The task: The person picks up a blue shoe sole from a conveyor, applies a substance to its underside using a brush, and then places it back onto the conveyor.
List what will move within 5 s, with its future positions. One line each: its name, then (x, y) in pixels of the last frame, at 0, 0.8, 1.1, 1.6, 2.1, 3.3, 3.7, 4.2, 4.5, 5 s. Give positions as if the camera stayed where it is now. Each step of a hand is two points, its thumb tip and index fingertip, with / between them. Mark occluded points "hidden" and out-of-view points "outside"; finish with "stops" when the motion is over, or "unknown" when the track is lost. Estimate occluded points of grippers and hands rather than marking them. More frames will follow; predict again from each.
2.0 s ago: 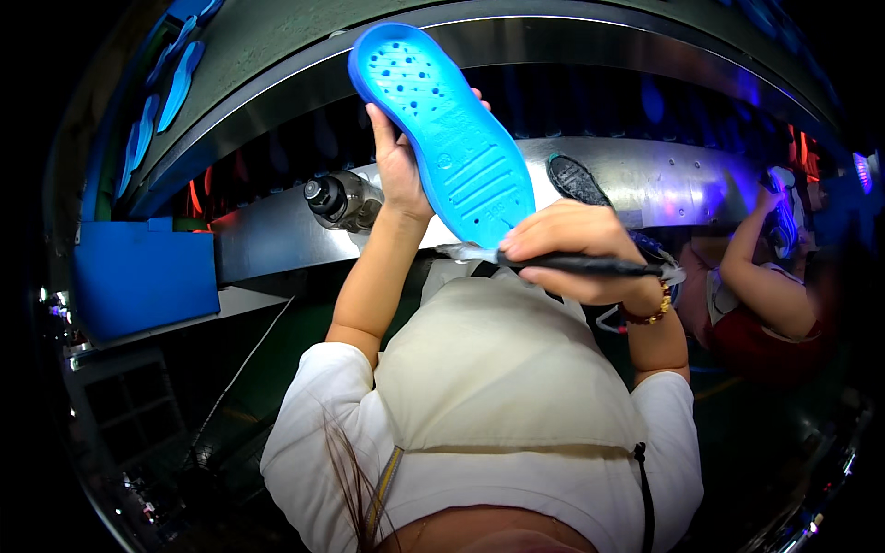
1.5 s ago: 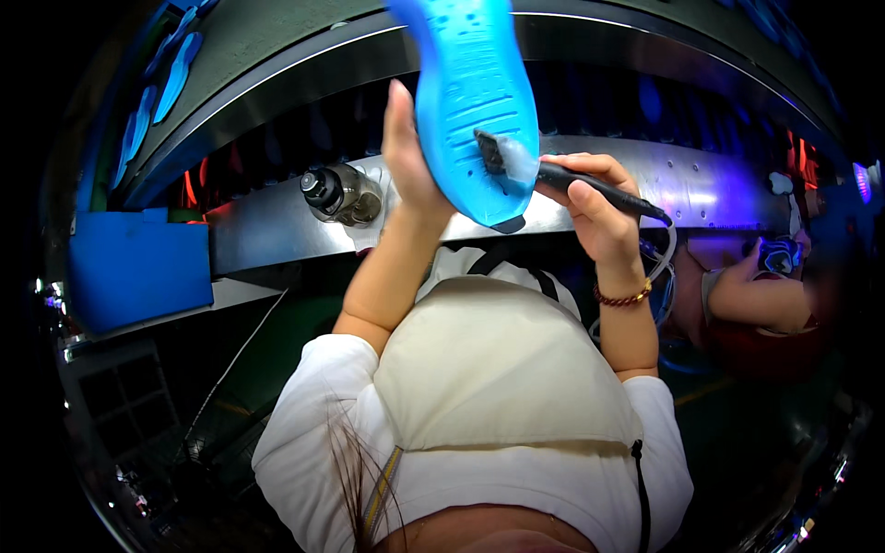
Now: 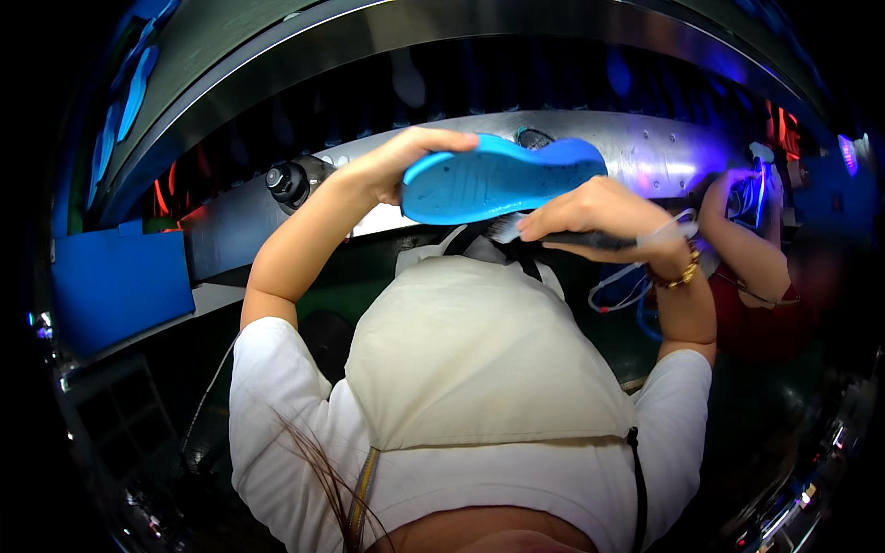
black-handled glue brush with tube: (578, 238) (565, 171) (581, 170) (591, 185) (617, 204) (548, 104) (565, 178) (556, 165) (576, 207) (570, 192)
blue shoe sole: (501, 181) (481, 156) (292, 61) (178, 45) stops
blue shoe sole: hidden outside outside outside outside (518, 151) (476, 137) (483, 127) (443, 94) (444, 84)
left hand: (481, 130)/(485, 151) (434, 140)/(477, 148) (215, 117)/(282, 65) outside outside (455, 111)/(529, 116) (410, 105)/(504, 110) (405, 95)/(499, 88) (355, 94)/(470, 64) (351, 74)/(464, 45)
right hand: (557, 242)/(536, 231) (548, 159)/(545, 144) (600, 175)/(583, 159) (596, 182)/(584, 173) (620, 206)/(614, 190) (535, 103)/(533, 88) (545, 187)/(536, 170) (538, 172)/(528, 153) (548, 212)/(538, 191) (557, 203)/(550, 181)

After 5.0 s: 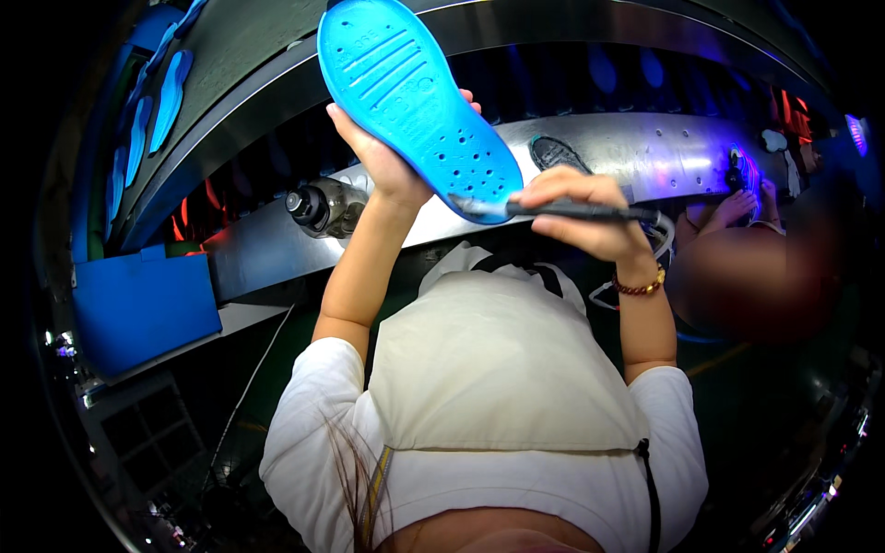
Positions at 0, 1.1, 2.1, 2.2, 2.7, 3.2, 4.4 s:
black-handled glue brush with tube: (556, 210) (589, 231) (569, 139) (545, 193) (571, 230) (566, 168) (600, 235)
blue shoe sole: (418, 113) (513, 193) (481, 143) (465, 131) (439, 120) (458, 85) (532, 185)
left hand: (326, 116)/(435, 69) (482, 154)/(508, 171) (405, 96)/(497, 89) (399, 96)/(490, 87) (357, 93)/(450, 59) (372, 94)/(464, 62) (515, 143)/(515, 165)
right hand: (544, 223)/(533, 201) (572, 244)/(553, 229) (542, 148)/(536, 132) (523, 189)/(517, 173) (544, 242)/(533, 221) (555, 180)/(547, 157) (581, 242)/(562, 233)

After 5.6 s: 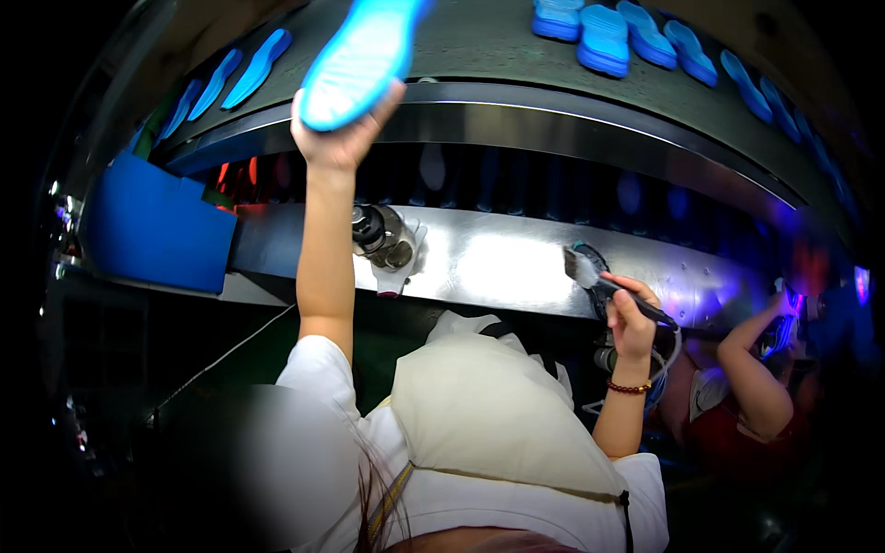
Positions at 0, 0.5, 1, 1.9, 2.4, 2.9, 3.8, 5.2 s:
black-handled glue brush with tube: (618, 292) (619, 305) (647, 316) (588, 218) (611, 238) (602, 309) (596, 294) (643, 287)
blue shoe sole: (362, 58) (335, 44) stops
blue shoe sole: (557, 17) (559, 18) (501, 76) (554, 254) (553, 261) (535, 225) (590, 198) (563, 251)
left hand: (310, 95)/(361, 64) (551, 22)/outside (445, 85)/(445, 82) (503, 219)/(562, 228) (502, 210)/(577, 241) (469, 188)/(561, 205) (502, 199)/(564, 202) (494, 183)/(513, 219)
right hand: (622, 291)/(616, 277) (623, 303)/(617, 291) (645, 317)/(645, 301) (573, 216)/(571, 205) (586, 248)/(586, 230) (575, 316)/(572, 297) (590, 302)/(585, 278) (629, 307)/(625, 285)

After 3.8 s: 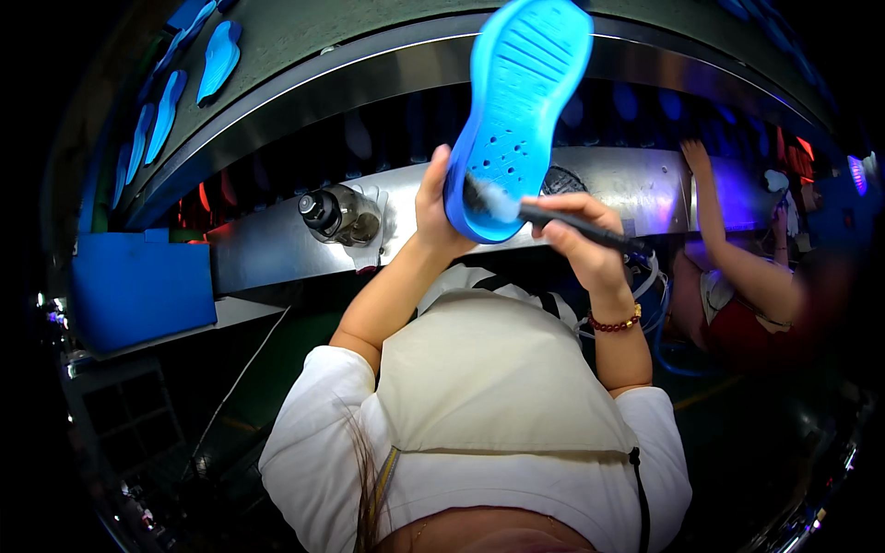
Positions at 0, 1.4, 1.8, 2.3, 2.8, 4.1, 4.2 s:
black-handled glue brush with tube: (556, 221) (611, 202) (589, 213) (583, 268) (576, 263) (589, 217) (591, 228)
blue shoe sole: (516, 118) (504, 183) (479, 167) (487, 178) (493, 165) (531, 113) (535, 111)
left hand: (425, 146)/(498, 130) (416, 132)/(448, 163) (416, 124)/(499, 129) (410, 131)/(491, 130) (406, 126)/(495, 114) (449, 113)/(517, 97) (453, 109)/(521, 96)
right hand: (551, 231)/(540, 206) (600, 226)/(589, 203) (581, 220)/(573, 202) (559, 268)/(551, 252) (562, 265)/(554, 247) (575, 223)/(567, 200) (572, 237)/(564, 217)

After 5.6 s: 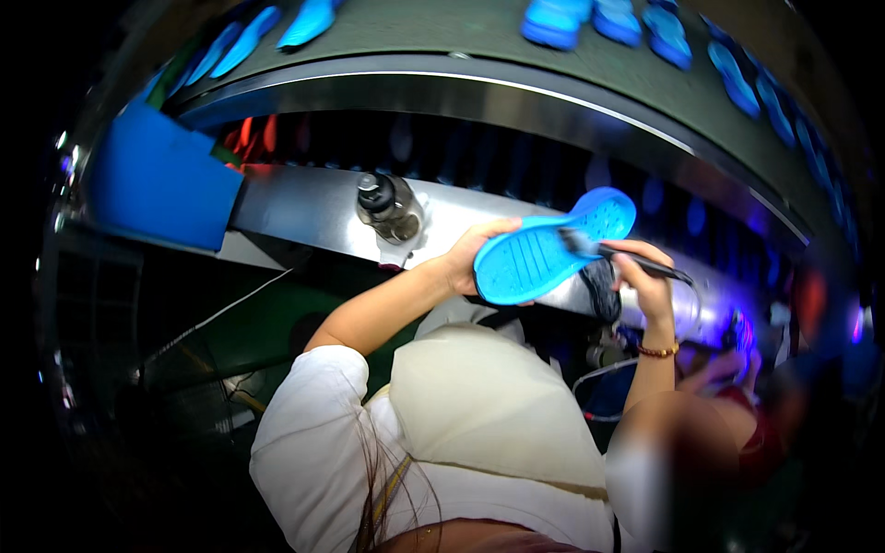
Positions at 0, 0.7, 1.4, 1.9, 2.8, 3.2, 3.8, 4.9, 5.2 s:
black-handled glue brush with tube: (625, 257) (585, 234) (497, 201) (533, 217) (596, 325) (638, 311) (640, 333) (624, 301) (618, 302)
blue shoe sole: (556, 249) (338, 21) stops
blue shoe sole: (553, 19) (553, 19) (553, 19) (553, 19) outside (614, 2) (621, 17) (548, 234) (523, 224)
left hand: (517, 220)/(550, 239) (361, 49)/(390, 33) (404, 396)/(410, 397) (400, 354)/(409, 366) (558, 10)/outside (631, 36)/(640, 18) (619, 29)/(606, 10) (527, 195)/(578, 230) (501, 185)/(549, 216)
right hand: (615, 260)/(607, 246) (609, 233)/(594, 221) (504, 193)/(493, 199) (545, 213)/(533, 208) (606, 333)/(605, 323) (642, 305)/(638, 295) (643, 324)/(638, 314) (619, 298)/(623, 284) (613, 297)/(616, 284)

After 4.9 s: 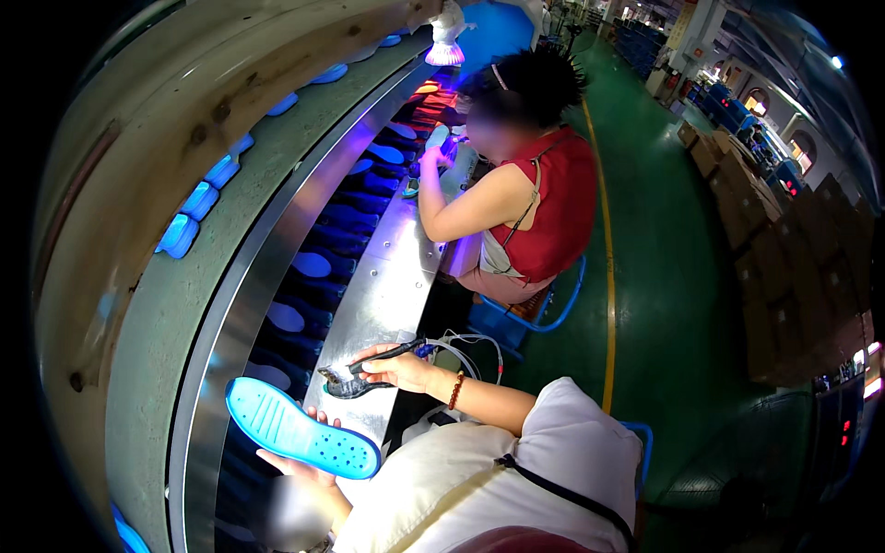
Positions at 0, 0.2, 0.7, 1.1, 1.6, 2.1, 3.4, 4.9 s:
black-handled glue brush with tube: (371, 361) (370, 369) (311, 398) (305, 462) (316, 444) (331, 385) (353, 337) (348, 370)
blue shoe sole: (301, 431) (295, 449) (304, 440) (298, 453) (304, 442) (276, 398) (320, 319) (307, 384)
left hand: (260, 449)/(295, 405) (256, 463)/(285, 427) (258, 459)/(298, 417) (259, 475)/(281, 433) (256, 457)/(284, 414) (238, 431)/(271, 370) (289, 357)/(308, 339) (249, 396)/(285, 349)
right hand: (366, 367)/(354, 361) (364, 375)/(353, 369) (307, 402)/(296, 398) (301, 469)/(288, 463) (311, 461)/(299, 458) (331, 402)/(316, 400) (355, 356)/(339, 357) (342, 377)/(330, 375)

